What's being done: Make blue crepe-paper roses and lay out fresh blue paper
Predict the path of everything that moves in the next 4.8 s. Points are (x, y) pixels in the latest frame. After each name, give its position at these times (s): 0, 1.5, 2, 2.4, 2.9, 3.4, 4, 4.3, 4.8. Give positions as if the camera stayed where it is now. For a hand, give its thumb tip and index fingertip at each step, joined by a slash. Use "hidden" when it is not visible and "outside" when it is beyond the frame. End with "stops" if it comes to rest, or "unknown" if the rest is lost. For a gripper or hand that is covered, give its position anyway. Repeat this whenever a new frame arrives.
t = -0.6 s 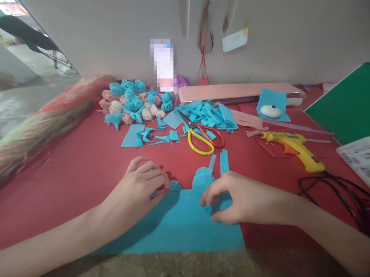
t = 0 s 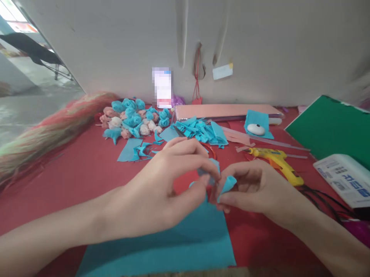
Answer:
rolled blue crepe-paper rosebud: (228, 185) (237, 174) (233, 180) (230, 179) (234, 191) (226, 175) (229, 194) (235, 186) (234, 171)
blue crepe-paper petal: (207, 179) (218, 168) (215, 171) (216, 170) (224, 171) (214, 165) (225, 178) (225, 170) (220, 161)
left hand: (205, 174)/(219, 184) (233, 186)/(236, 181) (230, 187)/(236, 182) (237, 192)/(240, 187) (237, 198)/(243, 198) (227, 182)/(234, 179) (225, 204)/(241, 209) (228, 188)/(245, 188) (226, 173)/(230, 169)
right hand: (215, 208)/(217, 198) (226, 198)/(226, 190) (223, 191)/(233, 190) (229, 196)/(233, 190) (235, 193)/(233, 202) (229, 182)/(229, 183) (230, 195)/(226, 220) (235, 191)/(232, 211) (231, 174)/(230, 176)

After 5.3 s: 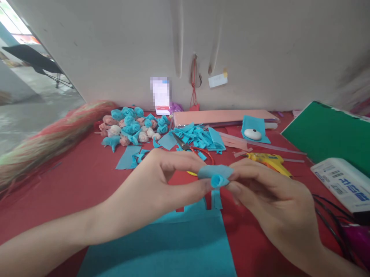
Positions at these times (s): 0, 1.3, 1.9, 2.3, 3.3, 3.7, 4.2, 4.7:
rolled blue crepe-paper rosebud: (219, 182) (219, 170) (221, 171) (219, 168) (216, 175) (217, 178) (218, 180) (213, 178)
blue crepe-paper petal: (214, 172) (216, 174) (218, 175) (218, 175) (218, 179) (220, 182) (220, 184) (216, 182)
left hand: (215, 185)/(230, 187) (219, 175)/(228, 182) (218, 179)/(229, 186) (218, 179)/(230, 184) (222, 184)/(230, 186) (219, 185)/(228, 195) (220, 191)/(230, 201) (221, 192)/(224, 200)
right hand: (224, 184)/(227, 189) (225, 178)/(228, 182) (230, 179)/(232, 176) (227, 179)/(230, 174) (220, 181)/(219, 184) (218, 182)/(216, 185) (217, 185)/(212, 188) (217, 187)/(214, 193)

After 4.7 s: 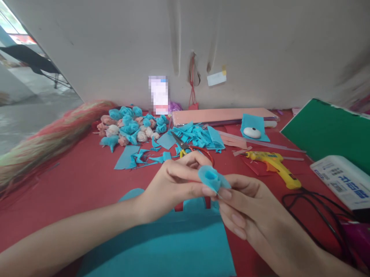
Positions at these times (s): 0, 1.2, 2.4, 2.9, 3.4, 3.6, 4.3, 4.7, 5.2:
rolled blue crepe-paper rosebud: (210, 177) (211, 171) (217, 179) (216, 180) (218, 182) (219, 181) (219, 179) (212, 171) (212, 174)
left hand: (218, 191)/(221, 200) (216, 186)/(222, 186) (221, 194)/(221, 211) (220, 194)/(223, 211) (222, 197)/(225, 210) (221, 199)/(226, 213) (219, 196)/(225, 209) (216, 185)/(220, 207) (218, 189)/(225, 197)
right hand: (214, 187)/(212, 193) (223, 193)/(230, 195) (222, 189)/(230, 193) (223, 190)/(231, 195) (225, 192)/(235, 197) (226, 193)/(235, 198) (223, 191)/(233, 198) (216, 192)/(227, 192) (216, 196)/(214, 206)

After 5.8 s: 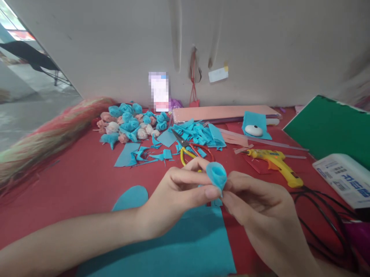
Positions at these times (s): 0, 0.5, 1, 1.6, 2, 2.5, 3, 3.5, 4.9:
rolled blue crepe-paper rosebud: (217, 175) (215, 175) (219, 179) (234, 206) (239, 234) (236, 203) (237, 204) (236, 196) (230, 177)
left hand: (221, 190)/(231, 196) (222, 190)/(229, 198) (221, 200)/(231, 201) (227, 211)/(237, 208) (226, 233)/(233, 234) (224, 204)/(226, 202) (221, 203)/(224, 201) (220, 197)/(224, 198) (197, 156)/(208, 154)
right hand: (211, 196)/(216, 205) (210, 200)/(213, 202) (212, 197)/(215, 200) (219, 199)/(217, 205) (210, 219)/(208, 227) (221, 195)/(218, 205) (221, 197)/(218, 203) (220, 192)/(216, 198) (217, 186)/(215, 188)

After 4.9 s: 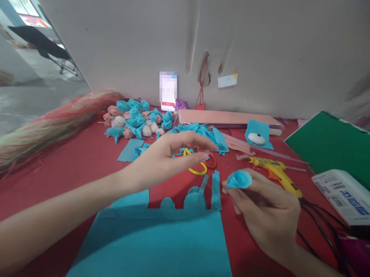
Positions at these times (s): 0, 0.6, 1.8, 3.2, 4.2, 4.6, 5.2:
rolled blue crepe-paper rosebud: (239, 181) (187, 254) (190, 254) (225, 176) (276, 163) (275, 160) (278, 165)
blue crepe-paper petal: (168, 203) (168, 203) (171, 204) (190, 181) (254, 165) (257, 161) (263, 168)
left hand: (207, 158)/(218, 157) (162, 204)/(173, 201) (168, 203)/(171, 207) (189, 174)/(189, 168) (247, 171)/(261, 168) (249, 167)/(265, 175) (263, 177)/(279, 165)
right hand: (224, 189)/(224, 191) (201, 249)/(196, 261) (202, 254)/(200, 266) (216, 192)/(215, 193) (249, 176)/(255, 166) (250, 173)/(254, 165) (250, 177)/(264, 164)

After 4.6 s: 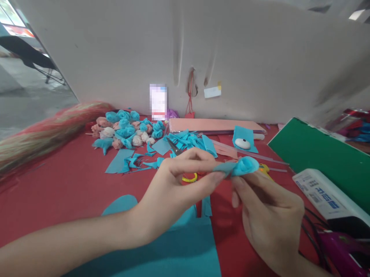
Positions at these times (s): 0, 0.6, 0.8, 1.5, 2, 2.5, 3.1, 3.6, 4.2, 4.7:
rolled blue crepe-paper rosebud: (246, 166) (248, 171) (249, 174) (250, 178) (252, 177) (256, 175) (255, 181) (250, 178) (247, 181) (235, 206)
blue crepe-paper petal: (225, 168) (231, 175) (228, 177) (225, 173) (230, 174) (238, 184) (245, 195) (240, 189) (239, 185) (227, 206)
left hand: (224, 174)/(236, 180) (236, 182)/(247, 171) (235, 183)/(246, 178) (231, 181)/(242, 185) (232, 179)/(235, 176) (218, 168)/(235, 167) (235, 188)/(239, 188) (230, 182)/(230, 182) (232, 183)/(233, 188) (223, 203)/(232, 203)
right hand: (229, 179)/(229, 171) (229, 182)/(235, 170) (227, 184)/(237, 173) (227, 188)/(235, 172) (226, 186)/(232, 180) (230, 186)/(236, 186) (229, 191)/(234, 194) (220, 200)/(228, 185) (228, 196)/(228, 197) (215, 207)/(216, 208)

